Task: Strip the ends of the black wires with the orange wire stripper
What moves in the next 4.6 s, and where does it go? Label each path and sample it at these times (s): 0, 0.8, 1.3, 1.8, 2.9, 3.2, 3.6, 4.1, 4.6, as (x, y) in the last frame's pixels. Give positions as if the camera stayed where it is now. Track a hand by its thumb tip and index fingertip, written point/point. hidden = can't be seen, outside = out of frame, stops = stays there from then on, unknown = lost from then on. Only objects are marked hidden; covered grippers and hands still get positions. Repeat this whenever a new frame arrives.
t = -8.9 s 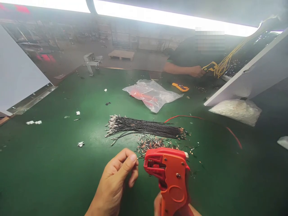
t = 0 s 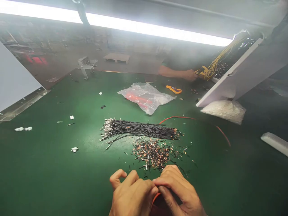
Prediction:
left hand: (150, 181)/(150, 193) (144, 184)/(150, 188) (144, 184)/(146, 195) (149, 186)/(146, 198) (146, 185)/(149, 200) (145, 186)/(150, 203) (146, 183)/(152, 193) (147, 183)/(152, 192) (148, 180)/(153, 191)
right hand: (162, 189)/(154, 188) (164, 187)/(155, 191) (161, 186)/(156, 190) (161, 184)/(156, 188) (162, 180)/(156, 188) (166, 170)/(161, 175) (165, 175)/(157, 176) (165, 188)/(158, 185) (164, 187)/(160, 192)

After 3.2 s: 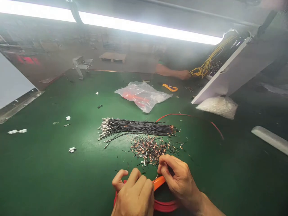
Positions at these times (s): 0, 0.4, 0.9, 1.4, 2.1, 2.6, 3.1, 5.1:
orange and red wire stripper: (157, 189) (157, 189) (157, 189) (157, 189) (157, 189) (157, 189) (140, 202) (170, 165)
short black wire piece: (157, 175) hidden hidden hidden (152, 180) (139, 165) (127, 152) hidden
left hand: (143, 181)/(148, 196) (144, 178)/(150, 187) (145, 178)/(150, 186) (146, 175)/(151, 185) (142, 178)/(148, 190) (139, 177)/(146, 187) (125, 150)/(126, 158) (128, 182)/(137, 193)
right hand: (163, 165)/(158, 170) (162, 169)/(155, 171) (162, 181)/(155, 179) (161, 180)/(157, 186) (161, 181)/(158, 185) (161, 178)/(156, 180) (155, 198)/(149, 183) outside/(158, 169)

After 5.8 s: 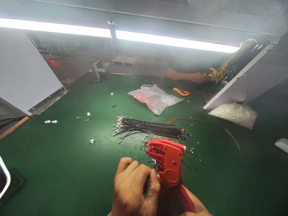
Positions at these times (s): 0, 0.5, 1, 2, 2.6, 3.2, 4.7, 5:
orange and red wire stripper: (171, 172) (165, 171) (167, 175) (169, 172) (190, 149) (196, 145) (178, 155) (177, 150)
short black wire piece: (154, 166) hidden hidden hidden hidden (159, 184) hidden hidden
left hand: (147, 171)/(152, 186) (151, 172)/(154, 190) (150, 174)/(154, 188) (152, 173)/(159, 183) (149, 163)/(154, 165) (140, 151)/(144, 144) (139, 154)/(143, 161) (152, 161)/(154, 172)
right hand: outside/(159, 192) (173, 212)/(147, 183) (170, 203)/(150, 185) (178, 189)/(153, 191) (200, 161)/(178, 158) (204, 158)/(183, 155) (176, 176)/(164, 167) (175, 179)/(165, 157)

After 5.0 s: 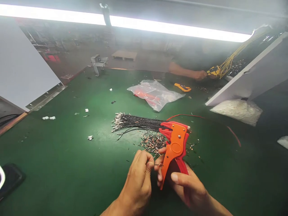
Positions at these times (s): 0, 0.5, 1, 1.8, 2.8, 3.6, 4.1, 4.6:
orange and red wire stripper: (176, 148) (174, 158) (163, 166) (170, 156) (176, 156) (169, 153) (176, 153) (175, 154)
short black wire piece: (157, 164) (152, 154) hidden hidden (147, 159) hidden hidden hidden
left hand: (150, 158)/(151, 170) (151, 157)/(153, 158) (147, 160)/(152, 170) (147, 159)/(152, 166) (142, 163)/(147, 164) (165, 185)/(170, 197) unknown
right hand: (173, 178)/(163, 155) (178, 186)/(157, 160) (170, 198)/(160, 199) (177, 185)/(156, 174) (180, 189)/(159, 164) (175, 182)/(157, 162) (182, 192)/(162, 168) (183, 197)/(160, 163)

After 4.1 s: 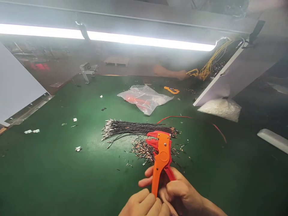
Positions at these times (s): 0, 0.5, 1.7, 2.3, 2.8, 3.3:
orange and red wire stripper: (163, 157) (163, 158) (169, 165) (166, 164) (165, 166) (169, 161)
right hand: (169, 197)/(150, 174) (170, 202)/(148, 169) (166, 194)/(144, 172) (163, 187)/(146, 173) (153, 181)/(146, 174) (166, 181)/(155, 174)

